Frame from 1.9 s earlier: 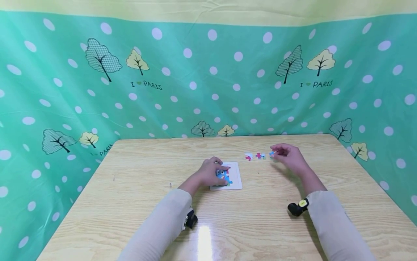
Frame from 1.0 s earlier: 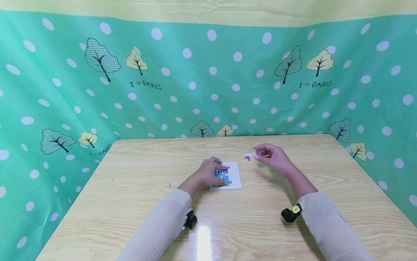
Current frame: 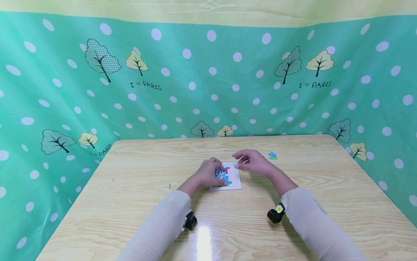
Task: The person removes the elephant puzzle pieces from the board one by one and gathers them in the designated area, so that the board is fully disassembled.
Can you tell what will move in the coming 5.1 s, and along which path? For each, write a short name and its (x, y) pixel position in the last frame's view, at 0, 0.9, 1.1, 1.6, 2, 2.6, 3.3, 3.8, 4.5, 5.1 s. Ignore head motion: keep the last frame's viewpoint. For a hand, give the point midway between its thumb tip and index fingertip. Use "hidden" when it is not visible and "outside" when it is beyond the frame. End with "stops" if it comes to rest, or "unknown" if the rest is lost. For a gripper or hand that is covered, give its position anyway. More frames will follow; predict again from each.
pale blue and pink puzzle piece: hidden (223, 166) (223, 166) (222, 166) (223, 166) (223, 166) (224, 166) (231, 164) (238, 164) (246, 164)
left hand: (224, 179) (217, 172) stops
right hand: (232, 162) (227, 170) (226, 170) (225, 170) (225, 171) (225, 170) (227, 167) (235, 165) (242, 166) (250, 167)

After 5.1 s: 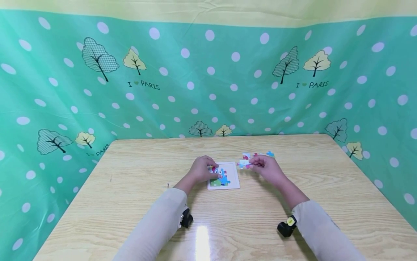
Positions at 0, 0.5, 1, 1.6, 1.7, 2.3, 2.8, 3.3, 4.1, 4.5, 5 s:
right hand: (248, 166) (252, 166) (252, 165) (252, 165) (252, 165) (252, 163) (248, 161) (240, 162) (230, 164) (225, 168) (220, 175)

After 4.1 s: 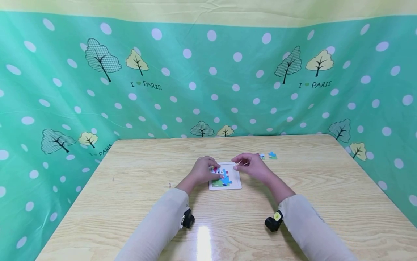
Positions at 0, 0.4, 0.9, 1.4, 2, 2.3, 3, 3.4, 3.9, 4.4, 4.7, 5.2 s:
blue puzzle piece with elephant eye: (224, 173) (224, 173) (224, 173) (224, 173) (223, 173) (223, 172) (226, 171) (231, 170) (236, 170) (242, 169) (247, 168) (253, 166)
right hand: (232, 165) (226, 168) (222, 175) (222, 176) (222, 176) (222, 176) (225, 170) (231, 167) (236, 167) (242, 166) (246, 165) (254, 162)

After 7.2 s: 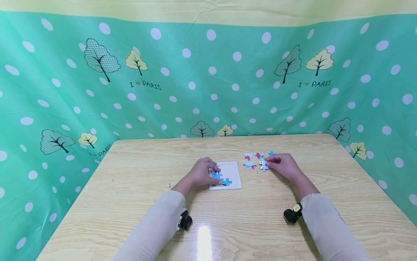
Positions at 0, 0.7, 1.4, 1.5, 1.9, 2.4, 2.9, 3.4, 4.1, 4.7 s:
right hand: (265, 162) (265, 163) (267, 159) (267, 158) (263, 160) (256, 163) (247, 166) (236, 172) (227, 178) (224, 181)

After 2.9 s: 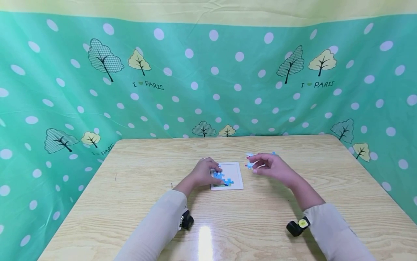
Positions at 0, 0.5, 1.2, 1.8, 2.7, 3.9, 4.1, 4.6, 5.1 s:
right hand: (249, 166) (237, 172) (229, 178) (225, 181) (224, 184) (224, 184) (224, 184) stops

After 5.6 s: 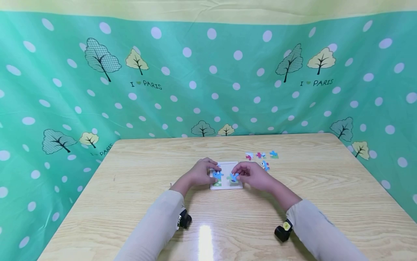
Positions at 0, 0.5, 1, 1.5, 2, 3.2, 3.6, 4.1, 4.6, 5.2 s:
blue and green puzzle piece: (234, 178) (239, 177) (248, 175) (256, 171) (263, 168) (278, 164) stops
right hand: (233, 177) (238, 175) (246, 173) (254, 170) (263, 166) (280, 163) (279, 165) (278, 166) (280, 164) (281, 157)

